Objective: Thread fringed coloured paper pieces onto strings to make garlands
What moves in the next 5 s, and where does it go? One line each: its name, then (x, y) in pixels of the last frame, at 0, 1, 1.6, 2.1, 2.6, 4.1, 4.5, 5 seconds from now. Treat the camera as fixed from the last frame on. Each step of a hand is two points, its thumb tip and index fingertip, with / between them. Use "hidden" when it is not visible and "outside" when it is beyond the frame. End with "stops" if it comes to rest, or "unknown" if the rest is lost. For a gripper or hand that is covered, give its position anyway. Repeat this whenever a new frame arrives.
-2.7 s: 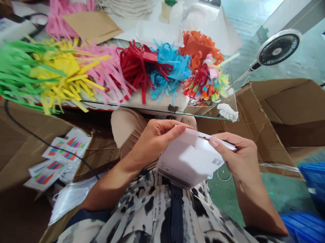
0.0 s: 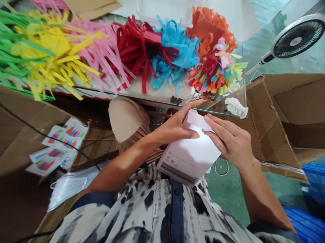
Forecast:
left hand: (206, 137)/(205, 103) (196, 151)/(204, 108) (201, 142)/(196, 114) (195, 145)/(193, 127) (196, 147)/(194, 131) (204, 132)/(198, 131) (197, 143)/(197, 133) (195, 147)/(195, 137)
right hand: (207, 134)/(205, 118) (207, 138)/(206, 124) (206, 134)/(204, 118) (203, 135)/(200, 119) (204, 135)/(199, 121) (204, 134)/(203, 128) (202, 136)/(199, 121) (201, 137)/(196, 121)

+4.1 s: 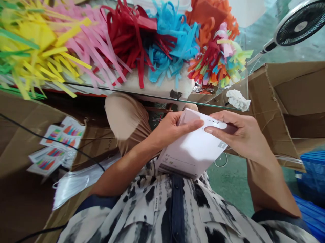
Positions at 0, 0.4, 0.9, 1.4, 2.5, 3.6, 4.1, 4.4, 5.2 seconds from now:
white printed garland packet: (192, 145) (191, 145) (189, 145) (189, 145) (189, 145) (189, 147) (184, 153) (181, 147) (169, 112)
left hand: (206, 127)/(199, 126) (199, 139)/(198, 128) (197, 142)/(196, 132) (194, 146)/(196, 133) (199, 125)/(190, 128) (188, 113)/(189, 127) (196, 117)/(193, 119) (184, 108)/(187, 115) (137, 39)/(153, 61)
right hand: (205, 129)/(205, 123) (204, 131)/(201, 115) (202, 132)/(197, 116) (202, 131)/(198, 116) (200, 130)/(194, 116) (216, 130)/(204, 126) (197, 124)/(194, 126) (203, 121)/(194, 120) (198, 42)/(190, 50)

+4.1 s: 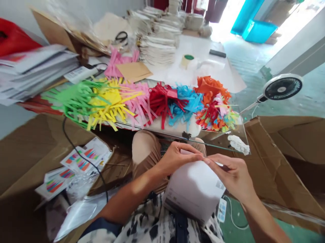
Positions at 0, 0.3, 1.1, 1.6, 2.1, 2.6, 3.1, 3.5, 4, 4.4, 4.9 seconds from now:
white printed garland packet: (194, 189) (192, 182) (184, 151) (189, 111) (181, 111) (183, 88) stops
brown paper sheet: (134, 72) (134, 72) (134, 72) (132, 70) (132, 67) (163, 76) (178, 129) (173, 141) (166, 133) (166, 129) (137, 98)
left hand: (204, 157)/(201, 158) (195, 150)/(196, 154) (172, 113)/(177, 118) (126, 69)/(119, 67) (123, 65)/(116, 58) (142, 58)/(150, 54) (180, 99)/(183, 96) (176, 111)/(180, 107) (173, 109)/(178, 102) (166, 95)/(165, 109) (137, 70)/(139, 70)
right hand: (205, 163)/(203, 164) (209, 161)/(202, 159) (203, 114)/(199, 114) (197, 73)/(199, 81) (187, 81)/(187, 74) (178, 51)/(177, 16) (183, 91)/(179, 91) (180, 107)/(176, 107) (177, 108)/(170, 105) (171, 111)/(166, 109) (194, 88)/(195, 87)

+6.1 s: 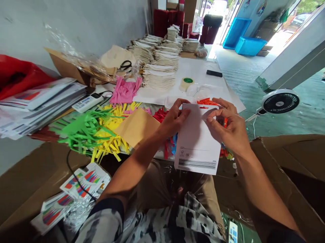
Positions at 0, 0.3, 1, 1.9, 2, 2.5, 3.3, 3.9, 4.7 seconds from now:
white printed garland packet: (198, 139) (202, 139) (204, 140) (213, 133) (211, 134) (223, 168) (205, 162) (204, 174) (200, 193)
left hand: (195, 109)/(190, 107) (201, 109)/(198, 106) (204, 111)/(200, 107) (196, 155)/(195, 143) (193, 148)/(192, 138) (188, 149)/(183, 137) (197, 157)/(187, 152) (189, 155)/(184, 153) (181, 162)/(174, 155)
right hand: (206, 118)/(206, 118) (212, 117)/(212, 117) (212, 119)/(219, 110) (255, 143)/(247, 147) (249, 149)/(243, 154) unknown

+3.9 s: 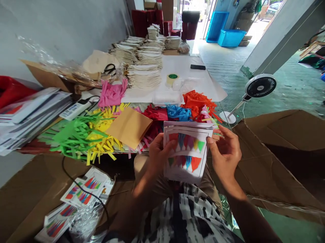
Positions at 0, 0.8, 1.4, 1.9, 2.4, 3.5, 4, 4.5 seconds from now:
white printed garland packet: (186, 151) (186, 169) (185, 179) (187, 177) (188, 176) (172, 144) (185, 122) (191, 118)
multicoloured tassel garland bundle: (211, 120) (211, 120) (211, 120) (211, 120) (211, 120) (211, 120) (217, 128) (257, 129)
left hand: (175, 140)/(172, 140) (169, 148)/(163, 144) (168, 164)/(167, 156) (169, 164)/(174, 154) (176, 166)/(181, 153) (176, 125)/(175, 105) (195, 100)/(200, 95) (213, 109)/(211, 111)
right hand: (207, 140)/(219, 126) (204, 151)/(207, 142) (202, 166)/(204, 157) (205, 170)/(205, 159) (208, 168)/(210, 165) (200, 151)/(207, 149) (208, 115)/(212, 122) (250, 124)/(251, 119)

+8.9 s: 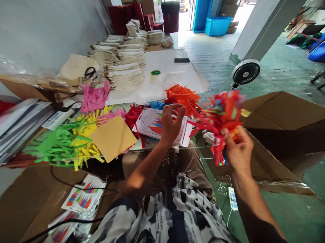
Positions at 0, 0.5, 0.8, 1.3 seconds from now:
white printed garland packet: (157, 125) (157, 123) (160, 119) (166, 129)
multicoloured tassel garland bundle: (223, 123) (192, 132) (195, 132) (203, 136)
left hand: (184, 110)/(184, 109) (183, 127)/(180, 125) (186, 131)/(187, 132) (189, 137)/(191, 137)
right hand: (221, 130)/(221, 122) (194, 138)/(193, 129) (191, 140)/(188, 138) (197, 139)/(192, 139)

